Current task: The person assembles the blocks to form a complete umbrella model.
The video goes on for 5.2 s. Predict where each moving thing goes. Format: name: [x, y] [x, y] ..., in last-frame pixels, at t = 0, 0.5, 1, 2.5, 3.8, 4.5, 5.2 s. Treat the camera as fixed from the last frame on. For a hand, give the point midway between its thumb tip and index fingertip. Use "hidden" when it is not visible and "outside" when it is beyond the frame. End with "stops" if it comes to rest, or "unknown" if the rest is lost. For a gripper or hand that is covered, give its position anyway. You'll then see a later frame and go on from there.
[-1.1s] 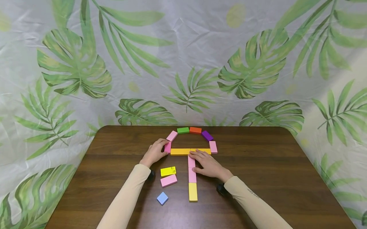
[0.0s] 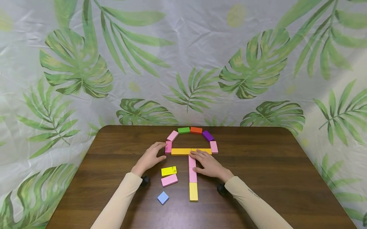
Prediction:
light pink rectangular block: [169, 181] [169, 181] [169, 181] [173, 184] [183, 211] stops
left hand: [170, 150] [171, 165] [174, 180] [178, 182] [190, 209] [192, 208] [192, 207]

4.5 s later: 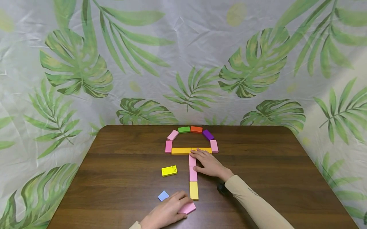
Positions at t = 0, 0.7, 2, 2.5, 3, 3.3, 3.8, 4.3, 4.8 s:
bright yellow printed block: [169, 170] [169, 170] [169, 170] [169, 170] [169, 170] [169, 170] [171, 172] [171, 176] [168, 190]
blue square block: [163, 196] [163, 196] hidden [164, 197] [161, 188] stops
left hand: [193, 207] [192, 206] [186, 201] [172, 195] [171, 182] [174, 173] [174, 169] [175, 172] [172, 187]

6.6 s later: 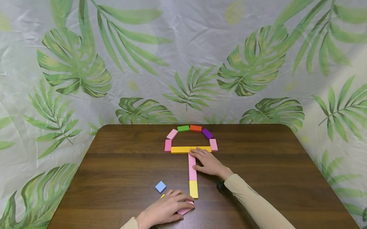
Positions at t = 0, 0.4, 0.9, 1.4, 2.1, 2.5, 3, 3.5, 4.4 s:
bright yellow printed block: [163, 197] [163, 197] [163, 197] [163, 197] [168, 206] [168, 205] [168, 205] [168, 203] [168, 202]
left hand: [192, 210] [191, 209] [188, 208] [186, 207] [175, 208] [175, 208] [175, 208] [174, 201] [167, 188]

